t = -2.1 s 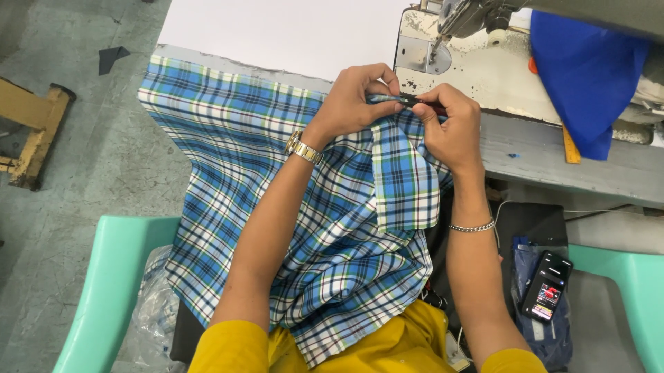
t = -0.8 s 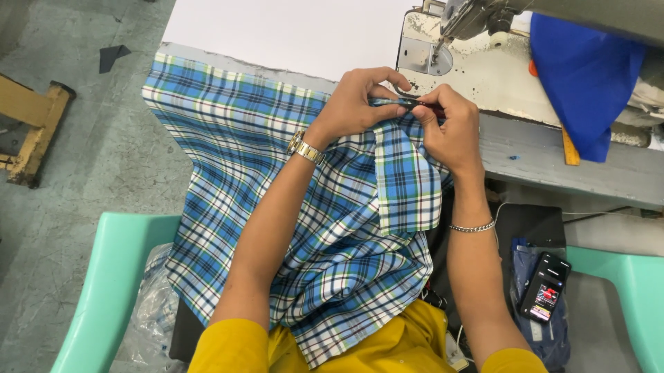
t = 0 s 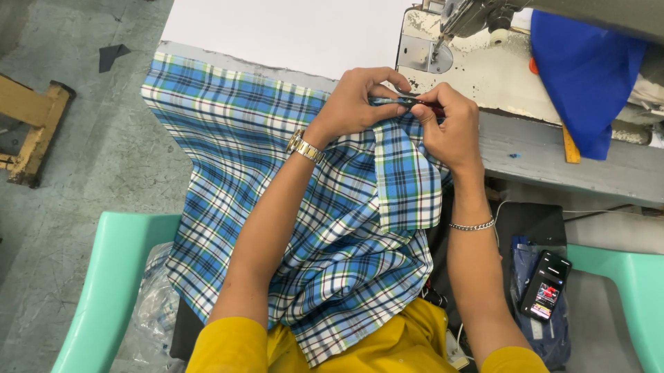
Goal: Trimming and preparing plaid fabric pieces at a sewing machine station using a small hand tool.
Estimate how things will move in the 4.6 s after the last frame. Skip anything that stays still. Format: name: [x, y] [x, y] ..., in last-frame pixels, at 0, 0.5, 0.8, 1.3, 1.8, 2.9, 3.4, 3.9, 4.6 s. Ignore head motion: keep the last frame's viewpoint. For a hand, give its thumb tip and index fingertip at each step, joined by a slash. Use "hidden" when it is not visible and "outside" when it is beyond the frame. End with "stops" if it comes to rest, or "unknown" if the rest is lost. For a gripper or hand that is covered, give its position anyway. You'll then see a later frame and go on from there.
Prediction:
blue plaid fabric garment: [312, 206] [312, 207] [313, 207] [313, 207] [312, 208] [324, 214] [321, 212] stops
red-handled thread snips: [419, 102] [421, 104] [421, 104] [421, 106] [420, 105] [455, 113] [435, 103] [428, 109] [422, 108]
left hand: [407, 110]/[408, 91] [404, 111]/[410, 92] [405, 112]/[411, 92] [405, 113]/[411, 93] [407, 113]/[410, 94] [406, 114]/[408, 107] [404, 115]/[404, 106] [403, 112]/[404, 103] [406, 114]/[399, 100]
right hand: [412, 102]/[421, 107] [411, 103]/[419, 108] [409, 105]/[418, 109] [407, 105]/[418, 110] [409, 103]/[419, 110] [442, 117]/[448, 111] [421, 105]/[428, 103] [412, 114]/[424, 105] [407, 108]/[420, 107]

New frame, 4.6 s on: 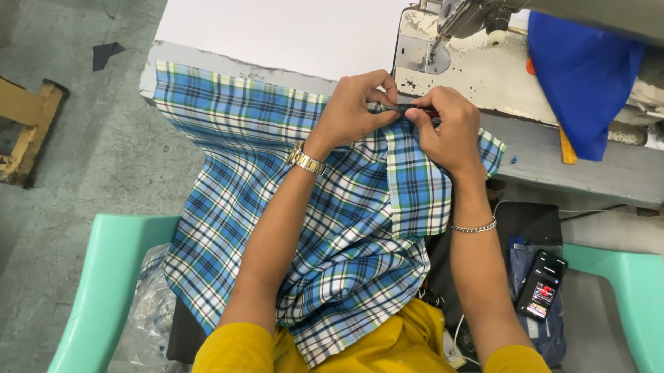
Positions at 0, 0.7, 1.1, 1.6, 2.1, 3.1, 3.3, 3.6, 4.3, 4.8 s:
right hand: [404, 108]/[417, 107] [410, 111]/[421, 113] [408, 109]/[420, 114] [406, 111]/[419, 114] [405, 111]/[417, 114] [404, 114]/[417, 117] [404, 114]/[418, 117] [403, 114]/[417, 116] [411, 111]/[422, 111] [391, 127]/[405, 100]

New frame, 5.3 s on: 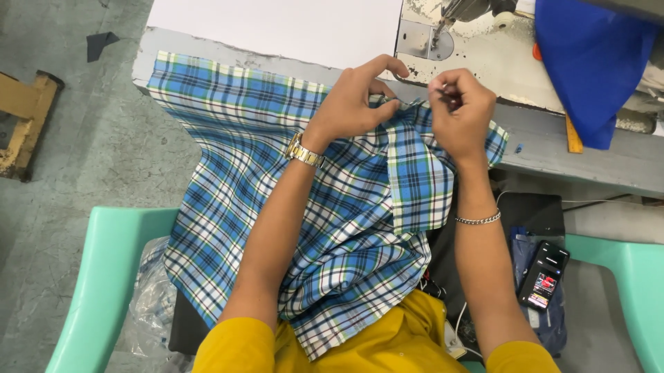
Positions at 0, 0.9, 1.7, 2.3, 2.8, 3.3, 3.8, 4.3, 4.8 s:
blue plaid fabric garment: [316, 207] [319, 208] [319, 208] [318, 210] [323, 215] [322, 223] [319, 220] [324, 217] [319, 208]
red-handled thread snips: [448, 95] [433, 121] [430, 123] [411, 110] [438, 112] [429, 82] [423, 97] [434, 96] [431, 99]
left hand: [399, 104]/[407, 79] [386, 111]/[414, 76] [388, 116]/[415, 71] [377, 108]/[395, 91] [385, 104]/[392, 107] [388, 129]/[394, 134] [353, 105]/[341, 112] [267, 132]/[267, 119] [108, 43]/[127, 56]
right hand: [433, 82]/[432, 90] [406, 107]/[405, 96] [406, 104]/[409, 106] [400, 112]/[398, 106] [415, 108]/[426, 113] [420, 93]/[427, 98] [416, 92]/[423, 104] [425, 85]/[427, 101] [424, 83]/[427, 103]

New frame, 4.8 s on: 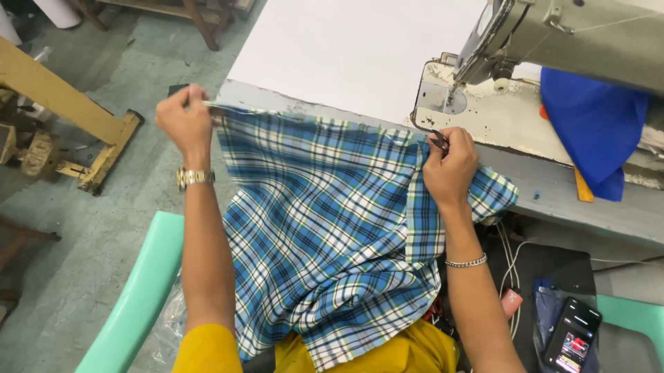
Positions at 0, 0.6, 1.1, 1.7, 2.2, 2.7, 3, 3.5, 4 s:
red-handled thread snips: [440, 142] [429, 150] [434, 149] [431, 153] [438, 154] [436, 148] [438, 144] [438, 138] [432, 148]
left hand: [197, 87]/[208, 97] [259, 85]/[262, 84] [370, 115]/[373, 103] [406, 150]/[395, 152] [409, 152]/[405, 139] [410, 149]/[410, 146] stops
right hand: [434, 129]/[437, 145] [410, 146]/[427, 150] [411, 152]/[428, 150] [416, 148]/[425, 150] [420, 145]/[424, 150] [413, 142]/[424, 132] [412, 143]/[437, 127] [429, 133]/[431, 134] [415, 145]/[428, 144]

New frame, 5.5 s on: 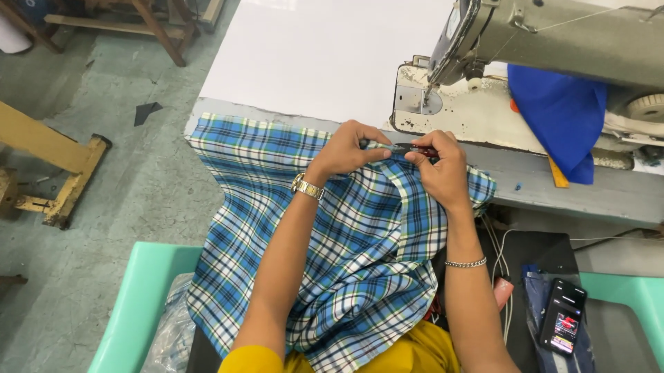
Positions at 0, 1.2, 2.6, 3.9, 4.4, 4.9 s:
left hand: [391, 155]/[397, 150] [386, 153]/[388, 144] [387, 151]/[391, 140] [384, 156]/[391, 128] stops
right hand: [402, 150]/[414, 144] [397, 153]/[412, 146] [397, 152]/[411, 147] [392, 154]/[407, 150] stops

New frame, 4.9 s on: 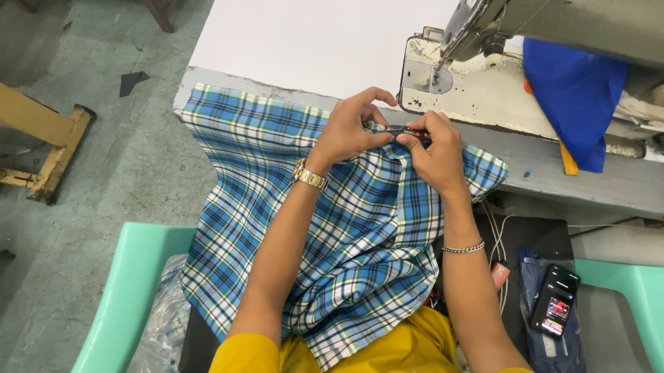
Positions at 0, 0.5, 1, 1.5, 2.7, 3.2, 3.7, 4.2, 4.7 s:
blue plaid fabric garment: [327, 225] [328, 224] [333, 222] [330, 223] [327, 198] [326, 203] [324, 209] [322, 215] [319, 214]
red-handled thread snips: [415, 133] [419, 133] [422, 131] [416, 133] hidden hidden hidden [408, 125] [402, 125]
left hand: [390, 139]/[396, 104] [390, 132]/[387, 119] [396, 132]/[396, 127] [392, 137]/[388, 126] [390, 125]/[385, 95] unknown

